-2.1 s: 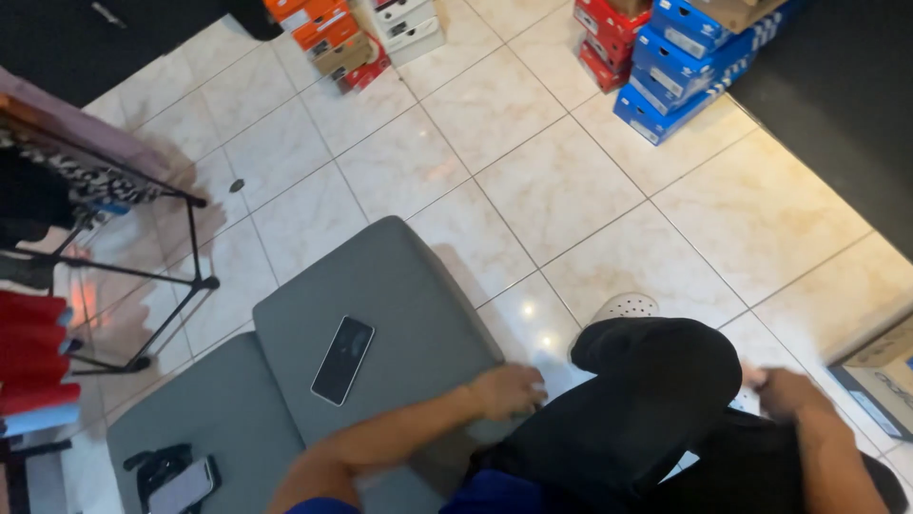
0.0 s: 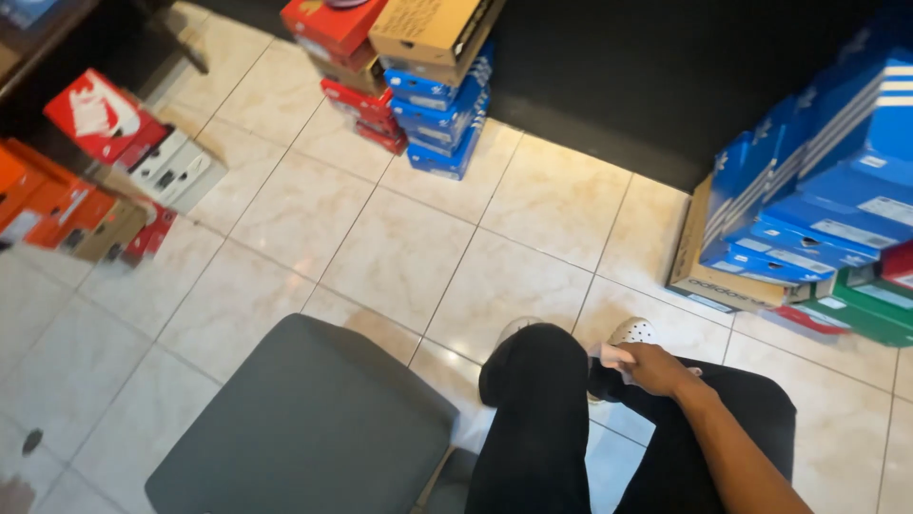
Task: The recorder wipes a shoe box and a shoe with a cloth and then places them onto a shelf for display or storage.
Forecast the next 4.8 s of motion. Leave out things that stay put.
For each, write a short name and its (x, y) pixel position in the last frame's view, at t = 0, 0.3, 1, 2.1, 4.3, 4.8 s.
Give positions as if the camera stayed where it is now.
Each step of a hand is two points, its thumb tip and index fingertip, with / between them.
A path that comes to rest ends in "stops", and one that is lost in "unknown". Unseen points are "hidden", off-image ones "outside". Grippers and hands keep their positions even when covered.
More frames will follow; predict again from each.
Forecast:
grey cube ottoman: hidden (357, 363) (398, 326) (551, 176) (538, 160) (538, 183)
pink cloth: (615, 356) (603, 361) (601, 353) (633, 285) hidden (593, 222)
right hand: (620, 363)/(609, 354) (611, 364)/(603, 363) (594, 349)/(611, 382) (604, 279)/(591, 237) (795, 396)/(793, 416) (572, 233)/(583, 213)

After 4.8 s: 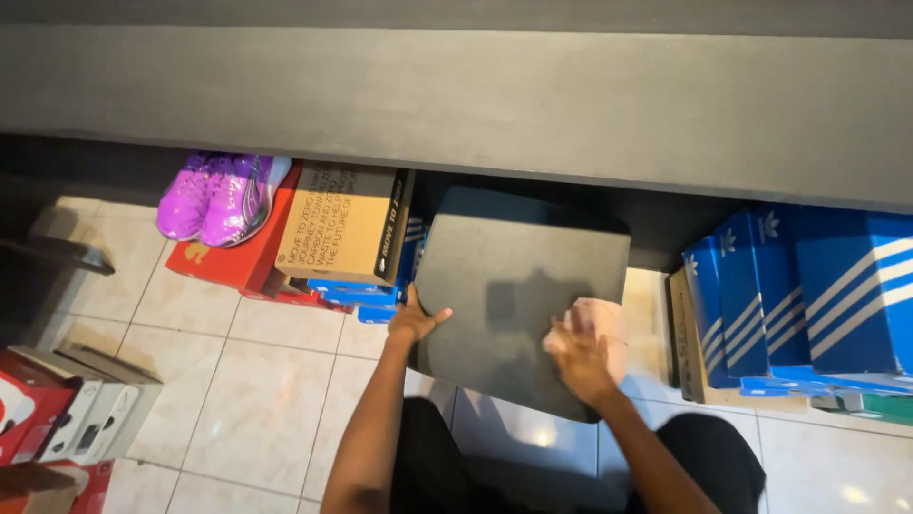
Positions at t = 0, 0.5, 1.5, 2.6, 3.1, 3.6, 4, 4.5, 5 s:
pink cloth: (595, 331) (611, 334) (586, 375) (492, 348) (606, 279) (574, 360) (563, 264) (533, 350) (612, 340)
brown Nike shoe box: (344, 223) (344, 223) (321, 231) (547, 333) (547, 337) (537, 330) stops
left hand: (453, 310)/(410, 282) (463, 339)/(419, 305) (342, 271)/(323, 283) (436, 350)/(456, 353) (449, 359)/(460, 370) stops
right hand: (576, 349)/(580, 321) (570, 360)/(552, 325) (602, 372)/(603, 373) (465, 369)/(475, 360) (572, 279)/(592, 293) (539, 371)/(552, 364) (526, 266)/(543, 275) (500, 370)/(509, 358) (593, 344)/(611, 358)

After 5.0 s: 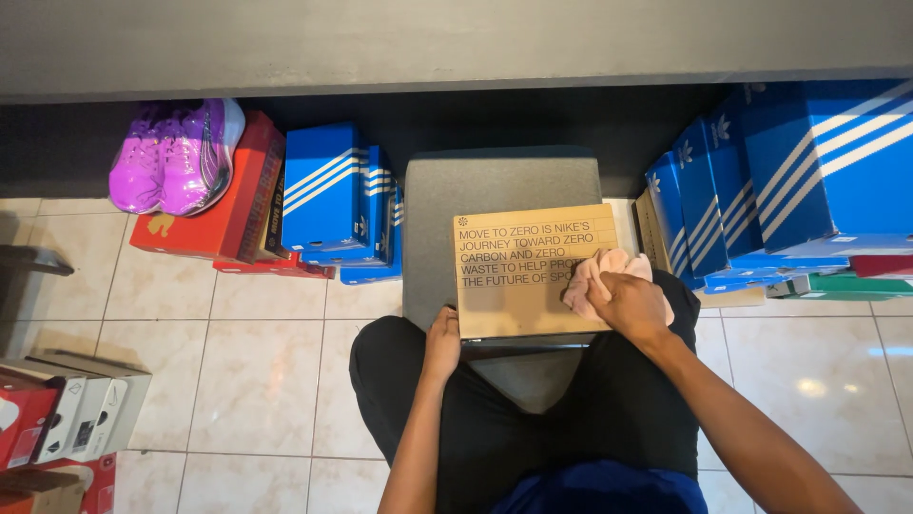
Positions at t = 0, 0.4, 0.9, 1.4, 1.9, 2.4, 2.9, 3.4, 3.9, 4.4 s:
pink cloth: (606, 280) (601, 247) (595, 207) (505, 210) (470, 255) (469, 277) (471, 288) (476, 296) (485, 304) (506, 306)
left hand: (449, 314)/(462, 327) (450, 314)/(463, 327) (450, 314)/(461, 327) (451, 314)/(464, 325) (449, 314)/(462, 324) (445, 314)/(457, 312) (450, 314)/(459, 312) (453, 314)/(461, 310) (457, 310)/(464, 308) (447, 316)/(458, 327)
right hand: (589, 285)/(607, 297) (585, 248)/(604, 262) (578, 199)/(592, 212) (477, 213)/(493, 219) (439, 266)/(458, 269) (442, 293)/(459, 293) (445, 305)/(460, 303) (448, 314)/(465, 312) (457, 322)/(474, 323) (481, 327)/(495, 328)

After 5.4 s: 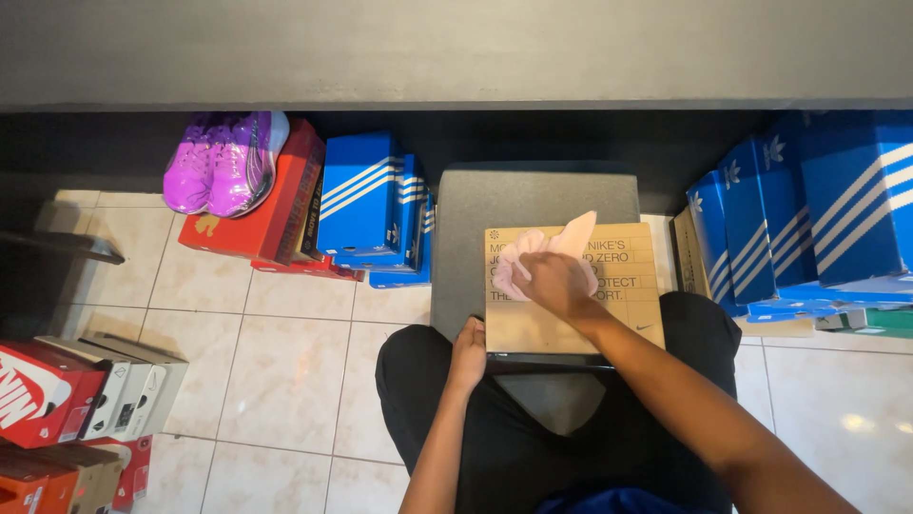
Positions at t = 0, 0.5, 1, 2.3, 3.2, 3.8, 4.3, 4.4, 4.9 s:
pink cloth: (542, 258) (551, 226) (602, 234) (643, 223) (619, 240) (593, 359) (568, 243) (564, 235) (592, 337)
brown Nike shoe box: (572, 290) (570, 290) (569, 291) (574, 288) (543, 273) (532, 299) (532, 283) (533, 286) (526, 291)
left hand: (477, 326)/(487, 338) (476, 324)/(487, 338) (475, 323)/(486, 338) (558, 399)/(554, 375) (509, 309)/(496, 313) (484, 293)/(477, 283) (484, 287)/(476, 277) (486, 289)/(477, 279) (481, 296)/(458, 273)
right hand: (513, 273)/(526, 272) (522, 236)/(541, 240) (569, 239)/(589, 249) (651, 217)/(656, 227) (620, 234)/(633, 236) (583, 347)/(601, 331) (550, 236)/(557, 234) (543, 221)/(554, 221) (571, 325)/(582, 305)

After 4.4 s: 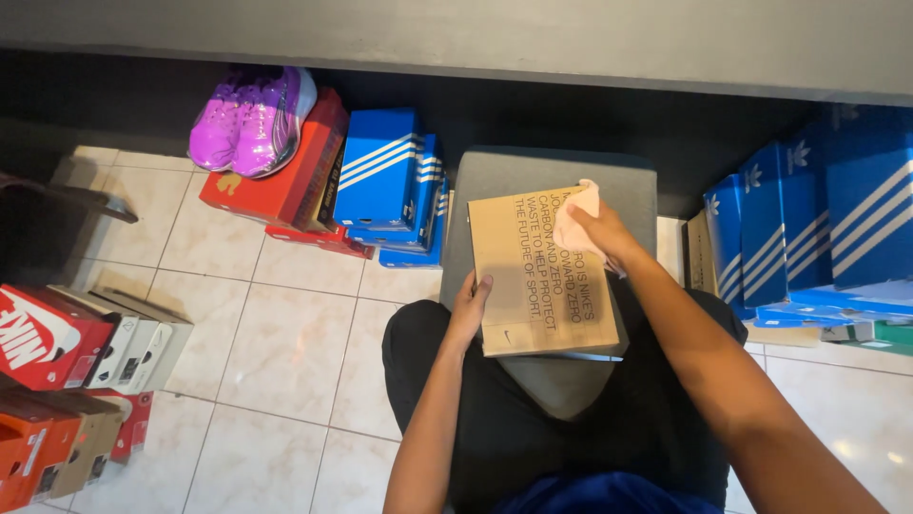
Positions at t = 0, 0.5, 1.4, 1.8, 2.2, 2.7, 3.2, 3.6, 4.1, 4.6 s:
pink cloth: (579, 223) (599, 326) (602, 271) (609, 347) (607, 343) (606, 367) (605, 307) (597, 239) (601, 239) (605, 280)
brown Nike shoe box: (544, 271) (537, 274) (551, 284) stops
left hand: (497, 269)/(488, 260) (492, 275)/(470, 251) (501, 281)/(485, 256) stops
right hand: (560, 206)/(569, 209) (579, 312)/(591, 294) (578, 258)/(596, 249) (590, 325)/(607, 308) (587, 321)/(600, 304) (584, 340)/(599, 327) (583, 287)/(595, 284) (593, 228)/(613, 202) (592, 218)/(598, 225) (585, 253)/(595, 258)

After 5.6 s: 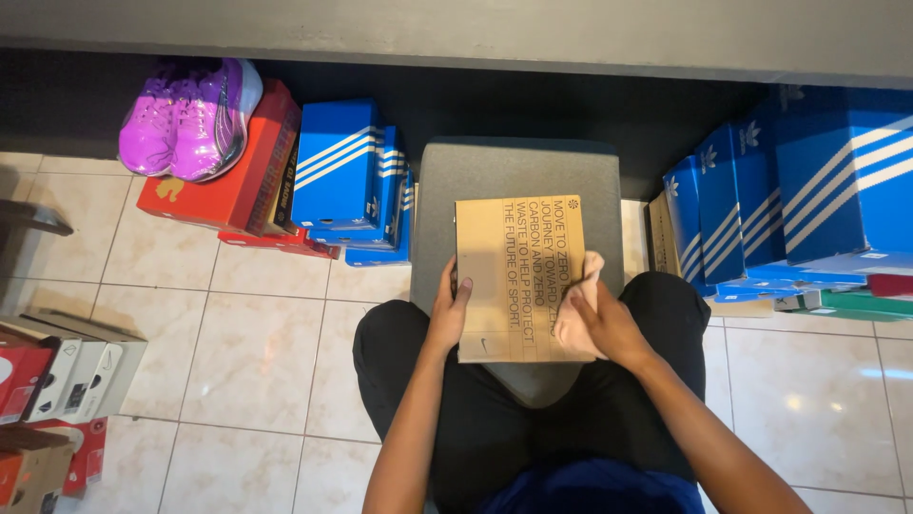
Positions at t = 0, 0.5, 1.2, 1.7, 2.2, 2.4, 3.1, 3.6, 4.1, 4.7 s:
pink cloth: (579, 308) (569, 235) (580, 315) (568, 235) (570, 216) (590, 225) (648, 300) (550, 232) (569, 313) (569, 232)
brown Nike shoe box: (522, 280) (522, 277) (520, 276) (523, 274) (524, 271) (509, 259) (505, 256) (500, 257) (511, 273) (519, 269)
left hand: (472, 277)/(458, 253) (470, 277)/(455, 255) (468, 276)/(454, 253) (469, 274)/(455, 252) (469, 268)/(454, 246) (464, 237)/(457, 223) (449, 238)/(433, 205) (438, 285)/(419, 265) (446, 294)/(428, 267) (457, 304)/(436, 279)
right hand: (566, 297)/(578, 304) (563, 215)/(567, 216) (568, 298)/(576, 291) (557, 229)/(570, 215) (553, 204)/(567, 195) (571, 207)/(589, 196) (700, 262)/(656, 256) (535, 219)/(558, 213) (572, 291)/(576, 289) (572, 212)/(573, 217)

